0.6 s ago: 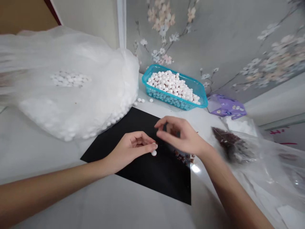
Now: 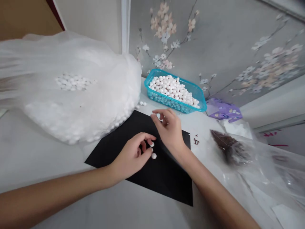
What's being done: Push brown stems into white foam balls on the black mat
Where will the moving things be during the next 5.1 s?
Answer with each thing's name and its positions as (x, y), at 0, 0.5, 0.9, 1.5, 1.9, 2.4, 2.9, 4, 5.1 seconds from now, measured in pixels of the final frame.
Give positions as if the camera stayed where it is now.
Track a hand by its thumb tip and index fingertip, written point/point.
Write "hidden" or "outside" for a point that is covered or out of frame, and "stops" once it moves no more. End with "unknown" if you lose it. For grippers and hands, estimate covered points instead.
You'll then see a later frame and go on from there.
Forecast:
white foam ball: (152, 144) (157, 141) (158, 142) (158, 143) (158, 143) (158, 143) (158, 144) (163, 151) (161, 148)
brown stem: hidden hidden hidden hidden hidden (174, 139) (176, 137) (165, 146) (163, 144)
left hand: (152, 147)/(156, 142) (159, 143)/(159, 140) (159, 144)/(158, 141) (160, 144)/(159, 142) (159, 144)/(158, 143) (160, 144)/(159, 143) (159, 145)/(158, 143) (164, 150)/(163, 150) (160, 146)/(160, 150)
right hand: (153, 115)/(152, 113) (174, 148)/(170, 142) (184, 152)/(182, 158) (178, 148)/(180, 154) (181, 147)/(178, 150) (180, 141)/(175, 141) (178, 140)/(177, 138) (171, 150)/(167, 150) (167, 154)/(166, 146)

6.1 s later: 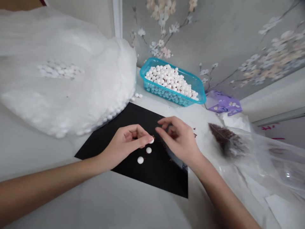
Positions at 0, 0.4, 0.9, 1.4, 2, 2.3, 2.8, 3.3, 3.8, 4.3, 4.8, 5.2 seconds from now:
white foam ball: (151, 140) (153, 155) (148, 143) (154, 141) (155, 139) (155, 142) (155, 141) (151, 142) (145, 142) (145, 136) stops
white foam ball: (141, 96) (138, 96) (194, 125) hidden hidden hidden hidden hidden hidden (183, 134) (158, 153) (156, 147)
brown stem: (153, 140) (157, 154) (151, 143) hidden hidden hidden hidden hidden hidden hidden hidden hidden
left hand: (154, 139)/(149, 141) (154, 155)/(155, 154) (149, 146)/(146, 144) (154, 142)/(156, 137) (154, 139)/(156, 135) (155, 142)/(155, 143) (153, 140)/(153, 143) (153, 140)/(150, 144) (149, 144)/(147, 141) (148, 145)/(152, 141) (159, 154)/(159, 151) (158, 147)/(160, 146)
right hand: (158, 128)/(158, 123) (137, 97)/(137, 95) (180, 127)/(178, 124) (160, 147)/(154, 138) (168, 138)/(164, 138) (163, 143)/(159, 142) (158, 145)/(156, 140) (157, 140)/(157, 137) (132, 99)/(133, 99) (184, 140)/(179, 134) (170, 159)/(161, 145) (174, 157)/(170, 164)

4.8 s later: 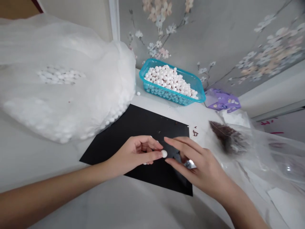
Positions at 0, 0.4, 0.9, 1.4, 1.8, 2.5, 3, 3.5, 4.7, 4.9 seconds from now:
white foam ball: (164, 154) (161, 147) (162, 151) (162, 151) (162, 153) (156, 134) hidden hidden hidden hidden
white foam ball: (139, 94) (139, 94) (139, 94) (139, 94) (139, 94) (139, 94) (134, 91) (142, 142) (156, 156) (158, 159)
brown stem: hidden (171, 157) (166, 153) (166, 153) (165, 153) (159, 135) hidden hidden hidden hidden
left hand: (163, 154)/(163, 151) (162, 148)/(164, 146) (163, 152)/(166, 149) (161, 153)/(165, 150) (162, 155)/(165, 153) (153, 136)/(156, 133) (136, 129)/(139, 130) (137, 129)/(143, 126) (156, 157)/(156, 153) (158, 158)/(158, 157)
right hand: (174, 159)/(165, 145) (178, 156)/(174, 163) (170, 153)/(178, 151) (168, 154)/(177, 155) (167, 155)/(174, 154) (164, 143)/(171, 148) (132, 93)/(133, 90) (144, 139)/(141, 135) (191, 154)/(185, 153) (192, 152)/(187, 155)

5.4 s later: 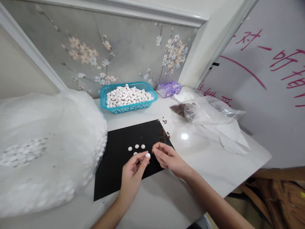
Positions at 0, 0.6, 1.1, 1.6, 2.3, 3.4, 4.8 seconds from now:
white foam ball: (148, 156) (147, 156) (147, 156) (147, 159) (130, 149) hidden hidden
left hand: (149, 159)/(149, 155) (148, 159)/(149, 154) (148, 160)/(149, 155) (148, 160)/(149, 156) (129, 150)/(132, 147) (118, 146)/(121, 145) (119, 151)/(122, 149)
right hand: (154, 148)/(156, 153) (151, 150)/(153, 155) (150, 152)/(155, 156) (149, 151)/(153, 156) (129, 170)/(138, 142) (122, 156)/(128, 147) (78, 98)/(82, 102)

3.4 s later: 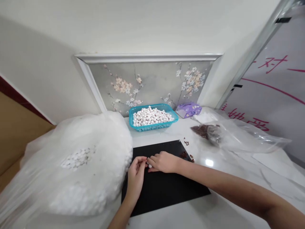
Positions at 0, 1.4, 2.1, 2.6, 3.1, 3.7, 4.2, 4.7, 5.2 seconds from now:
handful of white foam balls: hidden hidden hidden (81, 170) (77, 167) (82, 163) (85, 161) (87, 157) (87, 155)
left hand: (145, 161)/(146, 160) (145, 165)/(148, 164) (146, 171)/(150, 169) (149, 169)/(147, 175) (148, 171)/(147, 168) (149, 172)/(148, 174) (148, 174)/(151, 170) stops
right hand: (148, 171)/(152, 163) (120, 117)/(121, 119) (82, 153)/(84, 153) (62, 171)/(63, 173) (76, 158)/(64, 168) (82, 157)/(71, 163) (84, 151)/(73, 162) (85, 152)/(76, 156) (86, 149)/(76, 155)

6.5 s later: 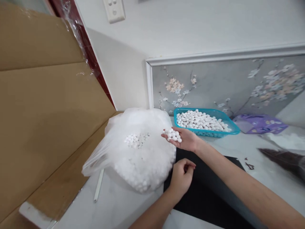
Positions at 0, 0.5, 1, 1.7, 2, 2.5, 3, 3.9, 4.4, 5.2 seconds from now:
handful of white foam balls: (173, 135) (193, 141) (189, 147) (183, 157) (181, 157) (177, 155) (190, 160) stops
left hand: (191, 167)/(197, 167) (190, 165)/(196, 166) (190, 163)/(195, 164) (185, 156)/(181, 147) (184, 155)/(181, 147) (181, 150)/(177, 142) (179, 215)/(188, 196) (202, 201)/(199, 200) (200, 185)/(199, 185) (221, 187)/(221, 175)
right hand: (172, 129)/(164, 131) (193, 137)/(185, 136) unknown

